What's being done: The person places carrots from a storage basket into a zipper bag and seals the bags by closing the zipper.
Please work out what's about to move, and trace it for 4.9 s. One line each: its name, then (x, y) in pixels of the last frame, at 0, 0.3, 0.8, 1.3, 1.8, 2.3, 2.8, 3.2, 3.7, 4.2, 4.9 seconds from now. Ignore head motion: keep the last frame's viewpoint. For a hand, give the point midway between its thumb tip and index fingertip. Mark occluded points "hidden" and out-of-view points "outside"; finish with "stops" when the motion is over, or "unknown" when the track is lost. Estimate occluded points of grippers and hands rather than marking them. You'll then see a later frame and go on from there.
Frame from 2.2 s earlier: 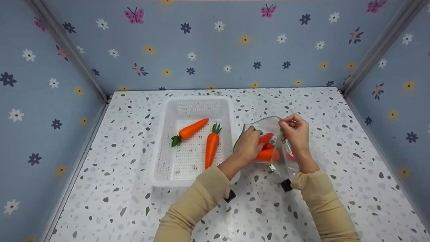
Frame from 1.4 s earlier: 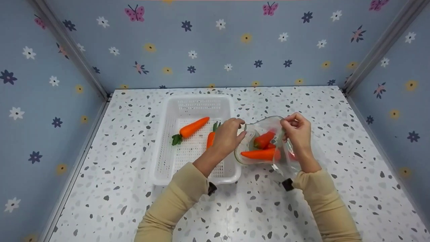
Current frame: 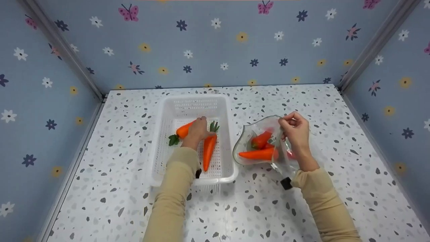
orange toy carrot with spiky leaves: (210, 145) (210, 145) (208, 145) (206, 141) (205, 134) (207, 130) (214, 133) (224, 142) (238, 152) (251, 154) (266, 146)
left hand: (206, 123) (206, 126) (205, 133) (203, 134) (205, 127) (208, 122) (216, 121) (227, 130) (241, 142) (253, 147) (262, 145)

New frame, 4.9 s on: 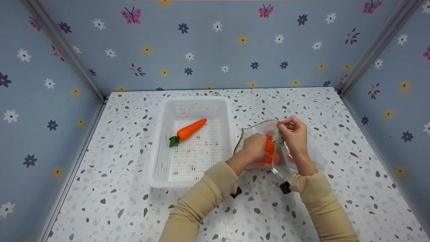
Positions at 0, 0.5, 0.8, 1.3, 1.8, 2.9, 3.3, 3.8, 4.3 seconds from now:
orange toy carrot with spiky leaves: (266, 148) (273, 150) (280, 155) stops
left hand: (262, 147) (266, 144) (267, 145) (254, 137) (232, 125) (194, 117) (188, 121) (186, 125) (186, 128)

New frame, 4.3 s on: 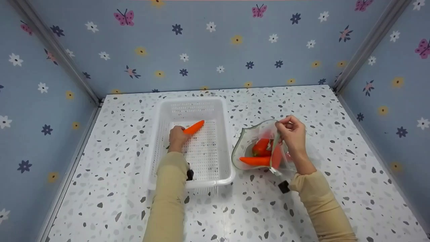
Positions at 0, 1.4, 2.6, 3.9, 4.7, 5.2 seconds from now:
orange toy carrot with broad leaves: (188, 132) (194, 113) (233, 140) (263, 146) (262, 151) (269, 151)
left hand: (182, 129) (192, 110) (229, 139) (258, 141) (255, 131) (242, 125)

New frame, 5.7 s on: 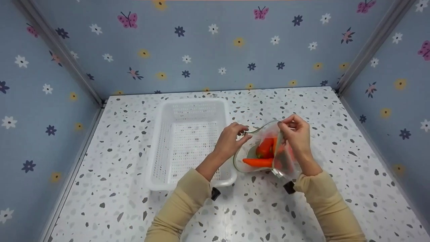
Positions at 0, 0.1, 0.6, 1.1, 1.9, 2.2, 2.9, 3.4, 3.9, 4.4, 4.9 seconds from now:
clear zipper bag with green dinosaur print: (273, 149) (273, 149) (274, 148) (270, 147) (262, 144) (262, 144) (263, 144) (262, 141) (267, 138) (269, 134) (272, 135)
left hand: (246, 130) (246, 131) (244, 127) (236, 115) (226, 105) (225, 105) (221, 109) (214, 109) (210, 110) (212, 103) (248, 94)
right hand: (275, 121) (275, 120) (277, 119) (271, 122) (260, 155) (257, 169) (260, 165) (276, 151) (296, 129) (301, 109) (290, 99)

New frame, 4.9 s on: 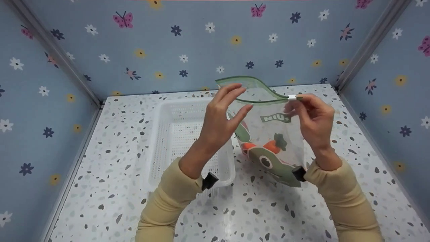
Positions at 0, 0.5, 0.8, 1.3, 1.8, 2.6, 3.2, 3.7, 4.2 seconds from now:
left hand: (244, 94) (273, 96) (271, 98) (258, 101) (234, 103) (210, 104) (208, 100) (201, 103) unknown
right hand: (287, 98) (274, 98) (268, 100) (271, 103) (292, 101) (320, 96) (320, 88) (313, 82) unknown

